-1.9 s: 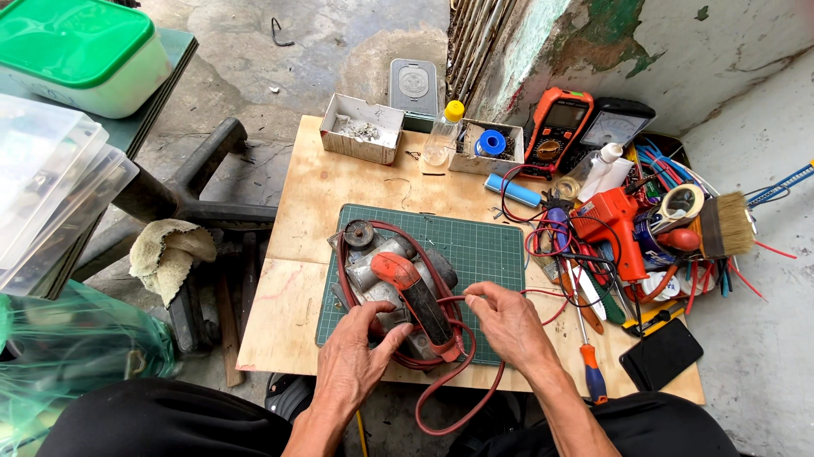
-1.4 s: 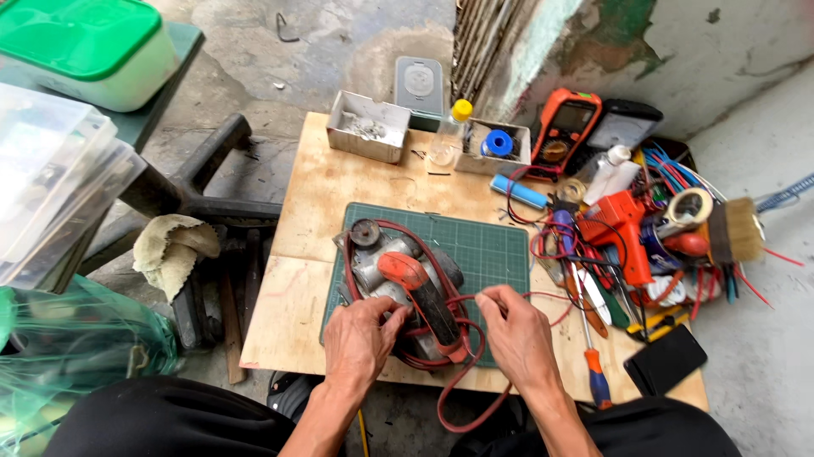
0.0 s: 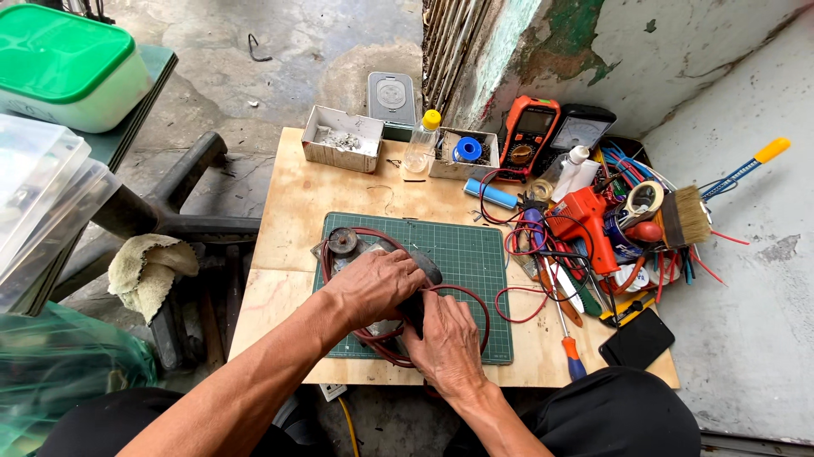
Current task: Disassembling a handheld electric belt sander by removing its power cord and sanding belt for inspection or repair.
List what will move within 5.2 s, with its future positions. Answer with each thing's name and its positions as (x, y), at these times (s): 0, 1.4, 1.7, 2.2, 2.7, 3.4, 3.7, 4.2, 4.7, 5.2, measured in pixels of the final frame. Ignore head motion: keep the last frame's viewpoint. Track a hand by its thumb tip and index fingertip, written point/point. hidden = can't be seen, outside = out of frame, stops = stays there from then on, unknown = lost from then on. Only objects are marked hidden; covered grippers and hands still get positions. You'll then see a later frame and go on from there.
grey electric sander with red handle: (382, 294) (377, 284) (378, 284) (371, 286) (372, 286) (368, 279) (379, 283) (405, 292) (400, 289) (368, 285)
dark red power cord with black plug: (382, 343) (341, 303) (366, 310) (371, 325) (368, 321) (361, 314) (368, 301) (410, 288) (410, 284) (368, 285)
left hand: (403, 308)/(414, 285) (408, 317)/(385, 302) (384, 323)/(372, 312) (377, 339)/(359, 313) (353, 320)/(345, 314) (349, 301)/(332, 278) (357, 264)/(342, 240) (425, 243)/(419, 225) (397, 249)/(376, 210) (386, 325)/(362, 321)
right hand: (415, 323)/(423, 302) (407, 318)/(413, 278) (392, 304)/(402, 278) (408, 309)/(409, 277) (393, 305)/(408, 270) (385, 262)/(399, 270) (408, 232)/(429, 267) (455, 256)/(436, 272) (469, 285)/(447, 288) (437, 310)/(404, 297)

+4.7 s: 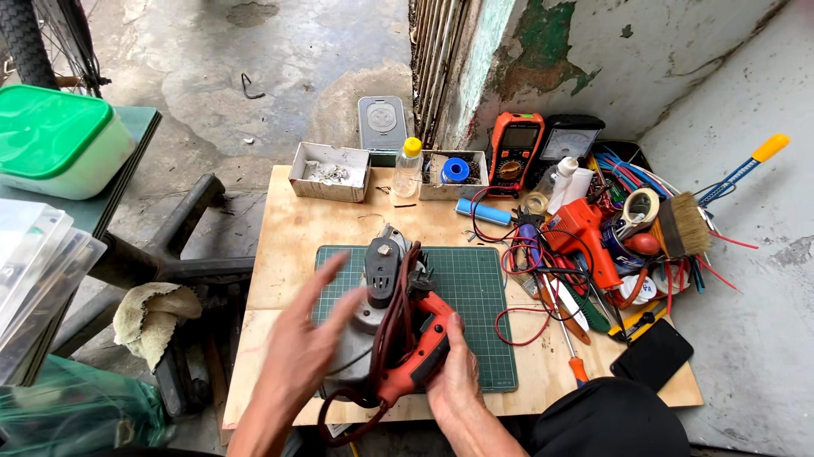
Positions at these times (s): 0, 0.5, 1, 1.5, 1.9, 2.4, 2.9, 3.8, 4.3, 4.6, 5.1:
grey electric sander with red handle: (385, 324) (351, 324) (351, 310) (369, 305) stops
dark red power cord with black plug: (397, 317) (351, 324) (340, 298) (360, 301) (363, 304) (362, 301) (363, 305) (361, 317) (361, 311) stops
left hand: (364, 295)/(347, 252) (367, 368)/(347, 361) (330, 334)/(323, 334) (342, 336)/(336, 325) (338, 341)/(333, 350) (325, 340)/(356, 324) (334, 344)/(360, 329) (341, 346)/(350, 336) (357, 342)/(362, 327) (363, 341)/(364, 332) (363, 337)/(365, 323)
right hand: (455, 314)/(436, 318) (424, 343)/(392, 330) (383, 371)/(370, 390) (381, 342)/(371, 320) (398, 312)/(417, 301) (376, 319)/(399, 325) (359, 343)/(380, 331) (365, 342)/(360, 334) (382, 336)/(376, 321) (399, 316)/(395, 316) (376, 360)/(378, 326)

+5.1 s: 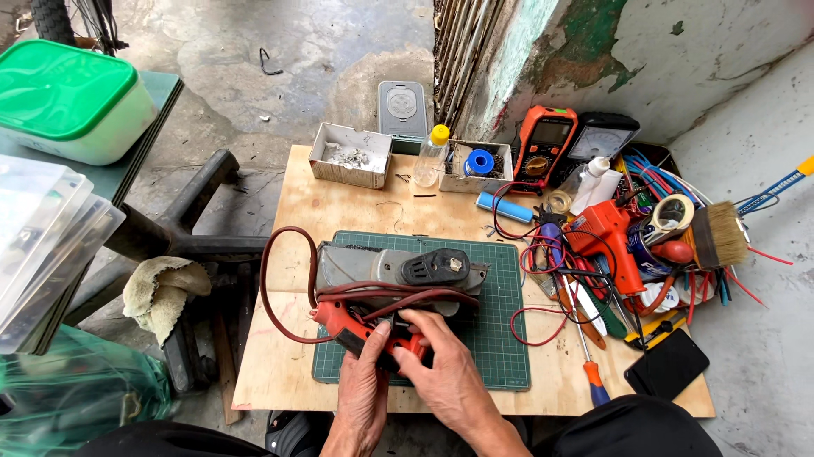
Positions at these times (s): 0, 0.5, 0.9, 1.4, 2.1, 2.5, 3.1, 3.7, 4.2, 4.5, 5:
grey electric sander with red handle: (394, 294) (394, 293) (394, 289) (394, 284) (395, 283) (395, 275) (399, 281) (405, 293) (392, 303) (385, 300) (395, 300)
dark red power cord with black plug: (387, 296) (385, 295) (385, 283) (384, 278) (385, 279) (386, 268) (373, 251) (360, 266) (342, 325) (374, 327) (383, 331)
left hand: (384, 326)/(385, 312) (358, 310)/(375, 297) (347, 296)/(365, 290) (345, 285)/(353, 286) (348, 285)/(350, 304) (360, 285)/(353, 296) (394, 282)/(393, 291) (382, 270)/(388, 271) (336, 350)/(327, 334) (419, 332)/(425, 321) (400, 364)/(397, 347)
right hand: (397, 350)/(400, 315) (402, 331)/(408, 322) (408, 323)/(414, 301) (395, 334)/(385, 307) (390, 325)/(394, 310) (390, 313)/(396, 300) (412, 282)/(403, 267) (410, 251)/(389, 256) (381, 254)/(379, 268) (385, 251)/(382, 244) (466, 283)/(458, 303)

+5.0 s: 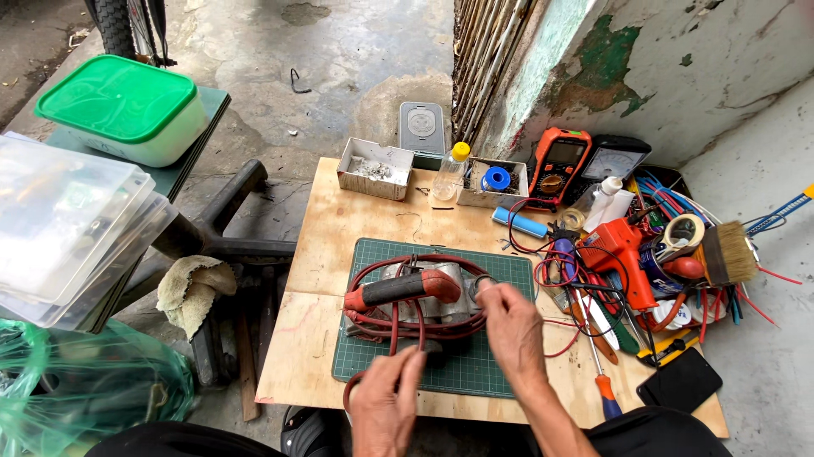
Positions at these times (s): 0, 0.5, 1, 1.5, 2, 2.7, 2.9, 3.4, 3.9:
grey electric sander with red handle: (417, 302) (424, 295) (430, 290) (430, 290) (430, 290) (430, 290) (430, 290) (437, 309) (446, 311)
dark red power cord with black plug: (404, 330) (403, 331) (406, 328) (408, 325) (400, 321) (396, 255) (403, 240) (409, 262) (397, 254)
left hand: (420, 362)/(417, 347) (424, 261)/(404, 266) (408, 249)/(407, 250) (407, 228)/(397, 259) (424, 274)/(402, 280) (360, 218)/(384, 228) (397, 232)/(391, 253) (392, 266)/(390, 306) (399, 250)/(410, 266)
right hand: (484, 289)/(476, 308) (415, 328)/(408, 371) (401, 358)/(407, 367) (397, 329)/(398, 358) (401, 312)/(419, 340) (424, 287)/(411, 300) (394, 292)/(379, 307) (422, 305)/(408, 339) (434, 304)/(435, 317)

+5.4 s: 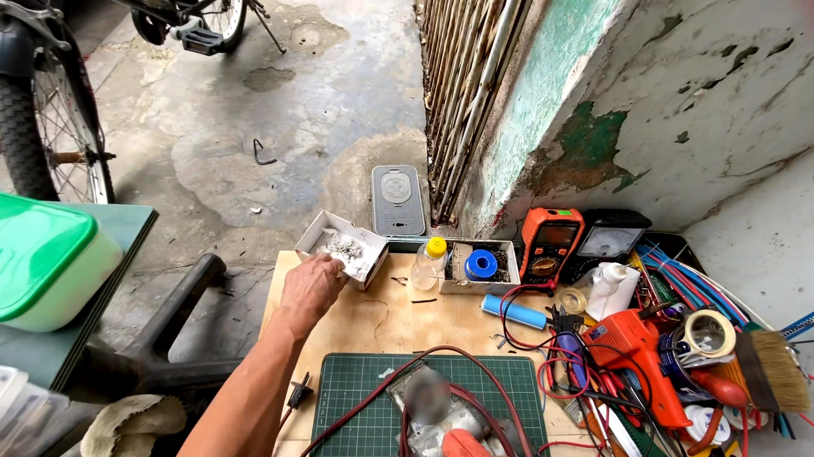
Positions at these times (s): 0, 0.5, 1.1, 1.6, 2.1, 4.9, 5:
grey electric sander with red handle: hidden hidden (459, 437) outside outside stops
dark red power cord with black plug: (388, 381) (388, 381) (388, 381) (388, 381) (373, 401) (339, 397) (340, 399)
left hand: (341, 283)/(340, 276) (368, 294)/(370, 289) (364, 336)/(360, 335) (365, 417)/(363, 394) (344, 435)/(344, 432) (348, 442)/(357, 434) (367, 421)/(357, 404)

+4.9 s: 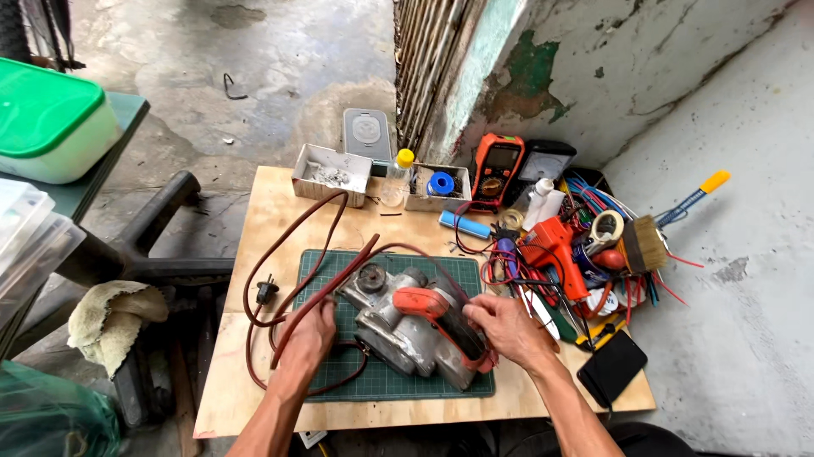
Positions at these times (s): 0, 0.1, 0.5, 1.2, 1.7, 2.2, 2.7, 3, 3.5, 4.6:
grey electric sander with red handle: (420, 324) (420, 324) (420, 324) (420, 324) (420, 324) (411, 320) (412, 322) (427, 298) (418, 321) (405, 335)
dark red power cord with black plug: (318, 286) (321, 280) (310, 302) (248, 323) (269, 306) (258, 329) (241, 331) (258, 334) (237, 342) (237, 342)
left hand: (325, 319)/(332, 317) (345, 288)/(335, 284) (257, 225)/(258, 212) (182, 321)/(137, 317) (286, 358)/(311, 306) (271, 346)/(259, 354) (251, 311)/(240, 348) (279, 283)/(253, 271) (356, 320)/(355, 315) (376, 298)/(374, 284)
right hand: (466, 309)/(462, 319) (485, 311)/(483, 326) (417, 430)/(404, 411) outside/(309, 437) (350, 392)/(351, 377) (415, 331)/(422, 302) (408, 329)/(413, 308) (394, 330)/(419, 292) (379, 378)/(399, 338) (462, 309)/(431, 317)

